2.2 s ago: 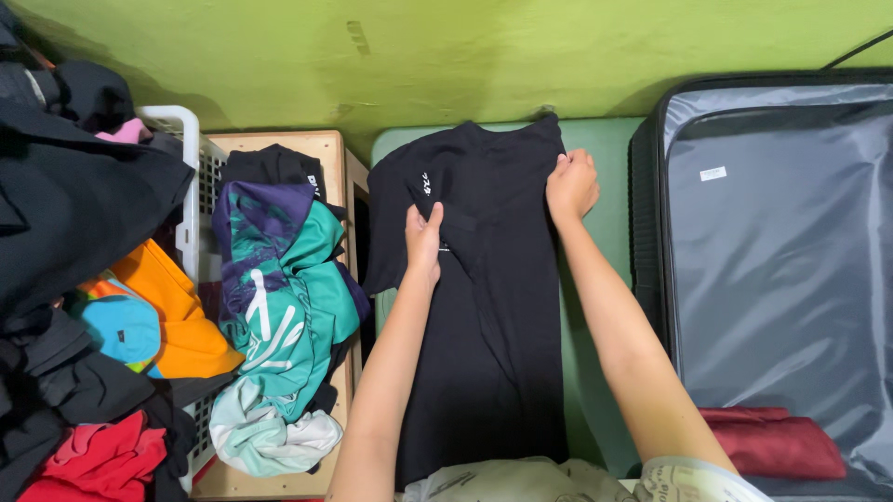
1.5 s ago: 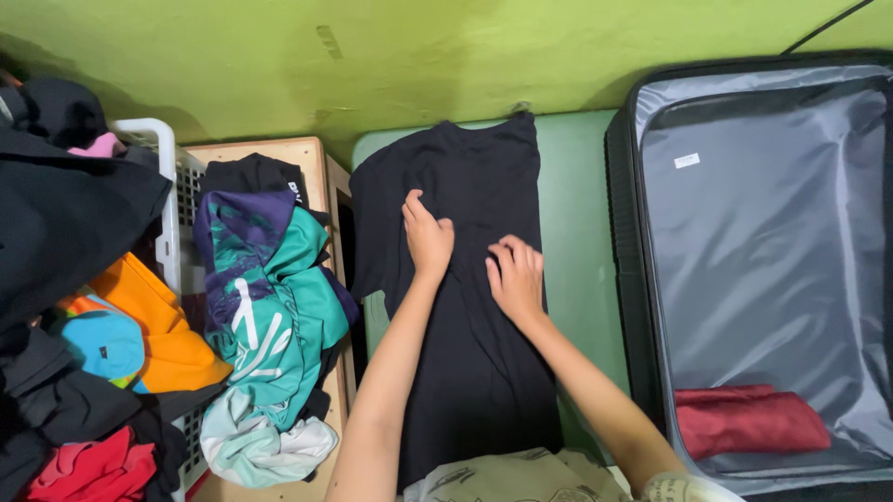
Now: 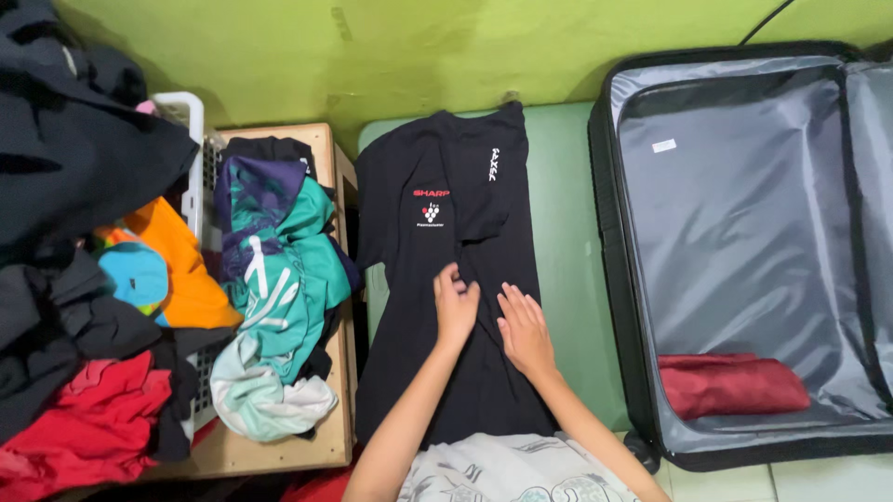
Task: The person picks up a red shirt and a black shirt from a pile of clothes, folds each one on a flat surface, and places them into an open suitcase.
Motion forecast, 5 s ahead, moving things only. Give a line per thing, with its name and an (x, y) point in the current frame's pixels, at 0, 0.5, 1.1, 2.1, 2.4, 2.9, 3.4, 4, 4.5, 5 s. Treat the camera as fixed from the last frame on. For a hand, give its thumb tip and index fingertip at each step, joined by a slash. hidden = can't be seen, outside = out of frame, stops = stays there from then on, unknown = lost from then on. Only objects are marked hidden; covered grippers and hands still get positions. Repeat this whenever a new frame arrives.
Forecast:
black T-shirt: (458, 272) (449, 276) (450, 294) (459, 321) (463, 326) (470, 327) (469, 333) (485, 376) (487, 367) (501, 350)
left hand: (476, 283)/(455, 262) (503, 363)/(482, 332) (494, 430)/(468, 401) (387, 426)/(360, 411) (390, 438)/(357, 427) (401, 448)/(376, 445) (406, 456)/(400, 462) (460, 474)/(457, 473) (458, 459)/(462, 448) (475, 430)/(469, 410)
right hand: (501, 319)/(502, 294) (505, 315)/(503, 295) (508, 367)/(508, 343) (526, 429)/(525, 399) (543, 432)/(541, 401) (558, 435)/(555, 403) (540, 427)/(550, 398) (476, 501)/(476, 483) (533, 459)/(529, 444) (593, 466)/(585, 447)

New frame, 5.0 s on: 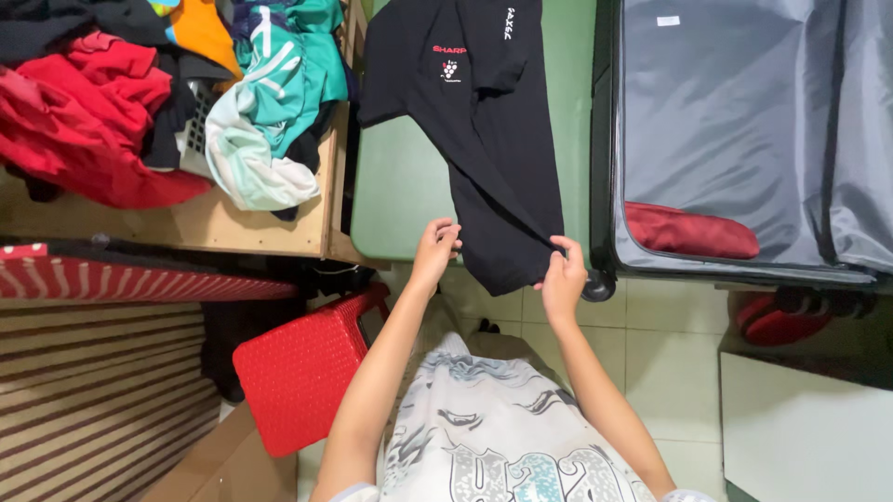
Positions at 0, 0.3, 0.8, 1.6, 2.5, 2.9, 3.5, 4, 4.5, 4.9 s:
black T-shirt: (488, 137) (494, 133) (496, 117) (482, 99) (493, 90) (507, 83) (507, 86) (502, 94) (498, 103) (499, 91)
left hand: (454, 226)/(451, 219) (451, 210)/(442, 195) (441, 175)/(437, 168) (399, 98)/(410, 102) (401, 9)/(408, 9) outside (509, 16)/(511, 19) outside outside outside
right hand: (557, 253)/(552, 239) (559, 258)/(562, 243) (496, 225)/(501, 208) (459, 152)/(471, 129) (469, 153)/(478, 127) (472, 151)/(482, 122) (484, 142)/(493, 122) (541, 53)/(563, 45) (541, 58)/(556, 57) (566, 32)/(576, 20)

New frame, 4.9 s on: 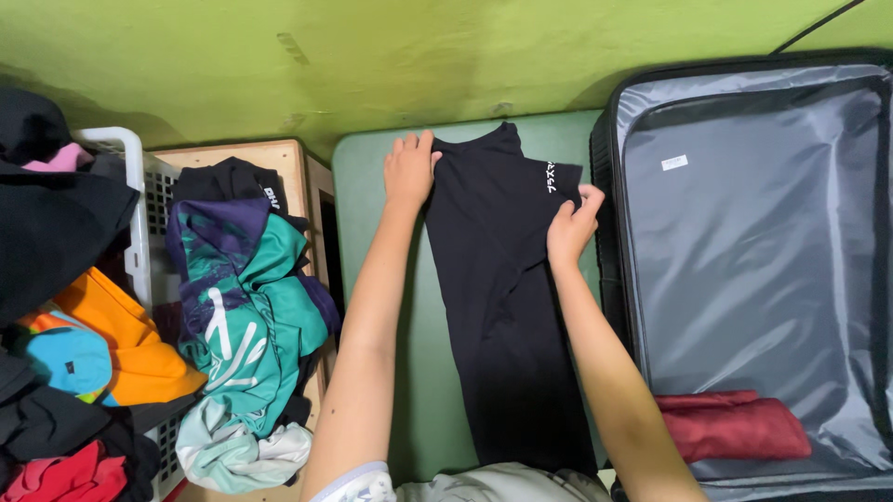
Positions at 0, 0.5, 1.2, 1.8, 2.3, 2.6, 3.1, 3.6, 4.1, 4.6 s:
black T-shirt: (500, 286) (499, 283) (500, 288) (504, 308) (512, 329) (513, 343) (522, 364) (526, 375) (519, 383) (525, 424)
left hand: (440, 154)/(428, 137) (467, 186)/(465, 159) (477, 249)/(473, 216) (488, 358)/(471, 325) (491, 441)/(473, 402) (491, 473)/(472, 430) (510, 487)/(479, 449) outside/(492, 495) outside outside
right hand: (571, 201)/(583, 186) (510, 210)/(501, 184) (509, 283)/(534, 258) (514, 347)/(518, 346) (532, 392)/(552, 386) (537, 430)/(553, 408) outside/(535, 480) outside outside outside

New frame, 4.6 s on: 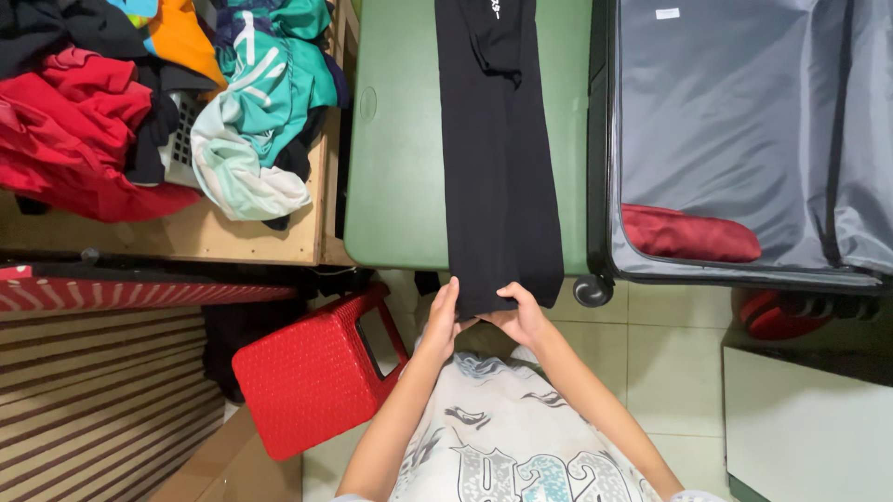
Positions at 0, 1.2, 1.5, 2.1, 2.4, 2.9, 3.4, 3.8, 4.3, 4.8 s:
black T-shirt: (498, 139) (496, 145) (496, 148) (487, 177) (490, 200) (500, 219) (497, 172) (499, 131) (499, 107) (497, 81)
left hand: (454, 281)/(466, 284) (455, 300)/(454, 300) (450, 305)/(446, 305) (436, 332)/(417, 317) (440, 351)/(439, 342) (460, 364)/(452, 349) (460, 284)/(450, 259) (468, 207)/(459, 178) (464, 132)/(458, 100) (466, 55)/(459, 26)
right hand: (502, 291)/(478, 283) (522, 298)/(534, 288) (533, 302)/(529, 296) (531, 331)/(526, 334) (544, 346)/(534, 346) (580, 348)/(569, 340) (589, 279)/(572, 270) (598, 202)/(581, 197) (580, 121)/(570, 119) (566, 43)/(554, 47)

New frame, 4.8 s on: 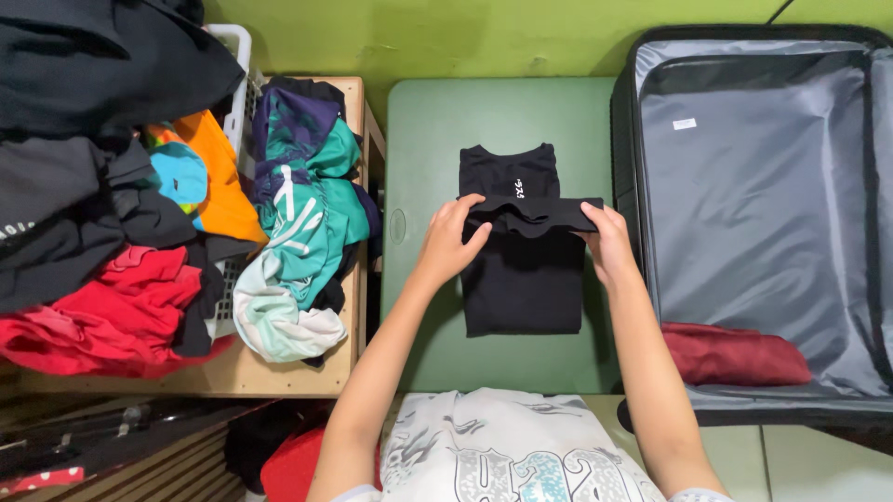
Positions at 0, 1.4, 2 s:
left hand: (488, 228)/(480, 199) (506, 312)/(493, 271) (503, 346)/(506, 315)
right hand: (587, 205)/(575, 205) (494, 279)/(496, 250) (498, 347)/(509, 297)

